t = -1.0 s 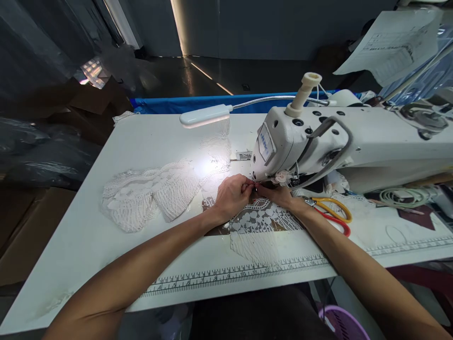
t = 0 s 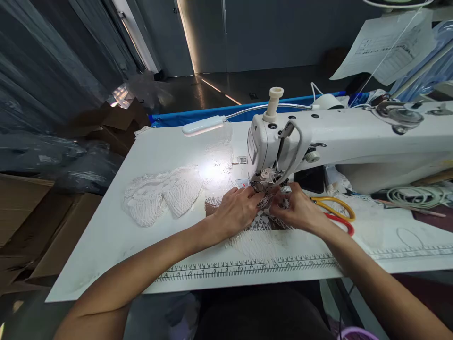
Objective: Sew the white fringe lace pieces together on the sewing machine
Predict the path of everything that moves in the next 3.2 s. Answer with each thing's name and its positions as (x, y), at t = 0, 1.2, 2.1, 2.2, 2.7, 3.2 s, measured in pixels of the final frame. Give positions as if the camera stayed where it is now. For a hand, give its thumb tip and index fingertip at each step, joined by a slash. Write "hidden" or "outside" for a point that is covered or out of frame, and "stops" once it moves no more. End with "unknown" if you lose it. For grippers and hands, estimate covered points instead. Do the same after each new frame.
white fringe lace piece: (221, 192) hidden (233, 176) stops
white fringe lace piece: (258, 229) (255, 242) (254, 235) stops
right hand: (272, 206)/(274, 208) (281, 237)/(274, 232) (259, 205)/(253, 197) (259, 205)/(253, 196) (259, 206)/(253, 196) (269, 202)/(260, 198)

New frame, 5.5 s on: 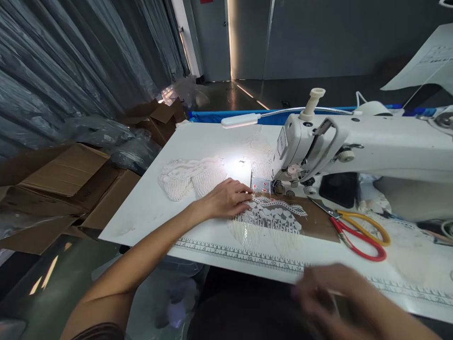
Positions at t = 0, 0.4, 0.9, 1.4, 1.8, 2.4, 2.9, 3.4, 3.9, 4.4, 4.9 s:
white fringe lace piece: (265, 221) (268, 220) (268, 215) (259, 215) (251, 213) (251, 207) stops
left hand: (250, 209)/(253, 202) (260, 224)/(265, 206) (260, 233)/(266, 210) (252, 194)/(257, 195) (252, 206)/(251, 191) (250, 201)/(244, 188) (252, 201)/(245, 189) (252, 203)/(244, 189) (253, 204)/(245, 189) (254, 204)/(246, 190) (253, 198)/(254, 190)
right hand: (305, 267)/(295, 262) (288, 209)/(292, 207) (284, 209)/(292, 203) (265, 201)/(260, 197) (274, 215)/(264, 205) (278, 206)/(267, 196) (278, 210)/(265, 202) (279, 211)/(265, 204) (279, 220)/(264, 213) stops

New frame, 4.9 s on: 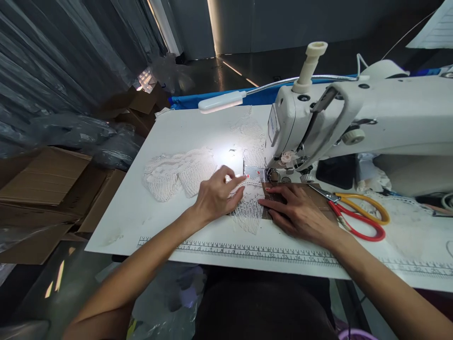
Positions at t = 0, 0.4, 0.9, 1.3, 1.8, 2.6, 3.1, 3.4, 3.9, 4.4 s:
white fringe lace piece: (248, 202) (248, 202) (247, 200) (248, 197) (247, 196) (248, 195) (253, 199) (257, 197) stops
left hand: (246, 191)/(246, 181) (258, 201)/(260, 190) (251, 228)/(254, 223) (250, 224)/(249, 223) (248, 220)/(248, 222) (251, 220)/(255, 216) (260, 198)/(264, 186) (264, 194)/(267, 182) stops
right hand: (272, 213)/(258, 203) (271, 213)/(258, 202) (268, 195)/(259, 182) (268, 194)/(260, 181) (268, 194)/(260, 180) (273, 210)/(257, 202) (276, 207)/(261, 199) (281, 204)/(263, 194) stops

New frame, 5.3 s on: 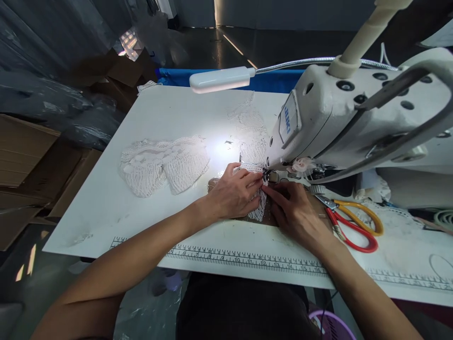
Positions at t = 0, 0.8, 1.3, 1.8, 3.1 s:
white fringe lace piece: (255, 196) (254, 182) (257, 184) (255, 181) (256, 177)
left hand: (262, 196)/(263, 186) (258, 164)/(259, 160) (257, 191)/(261, 188) (260, 204)/(260, 205) (259, 211)/(257, 207)
right hand: (275, 203)/(261, 188) (285, 222)/(268, 197) unknown

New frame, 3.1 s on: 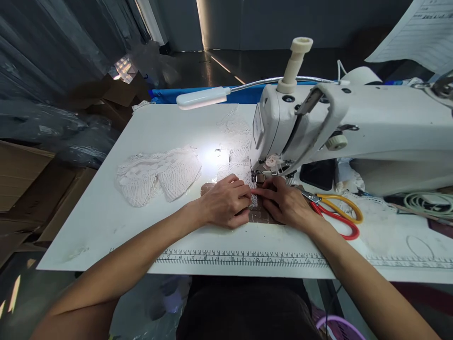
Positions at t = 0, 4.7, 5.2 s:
white fringe lace piece: (244, 179) (238, 162) (238, 162)
white fringe lace piece: hidden (247, 243) (249, 212)
left hand: (249, 210)/(248, 207) (253, 267)/(263, 259) (236, 196)/(228, 190)
right hand: (264, 199)/(252, 191) (269, 283)/(263, 239) (270, 200)/(270, 208)

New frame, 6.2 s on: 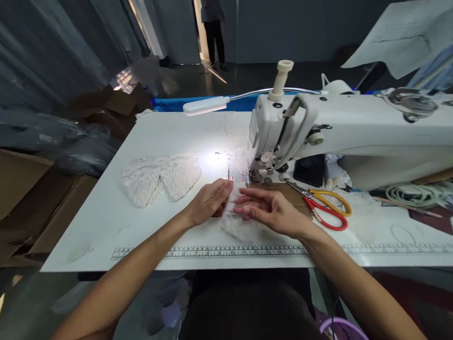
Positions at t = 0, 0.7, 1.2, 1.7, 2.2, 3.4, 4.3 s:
white fringe lace piece: (236, 213) (229, 204) (232, 205) (229, 209) (233, 204) stops
stack of sheer white fabric pieces: (366, 222) (373, 222) (389, 219) stops
left hand: (231, 186)/(234, 188) (235, 196)/(226, 181) (235, 196)/(226, 181) (226, 201)/(220, 182) (229, 197)/(219, 180) (230, 198)/(220, 179) (229, 194)/(219, 178)
right hand: (241, 209)/(235, 192) (403, 218)/(395, 221) (398, 219)/(397, 219) (296, 209)/(289, 204) (255, 198)/(244, 191) (257, 198)/(245, 190) (258, 209)/(243, 203)

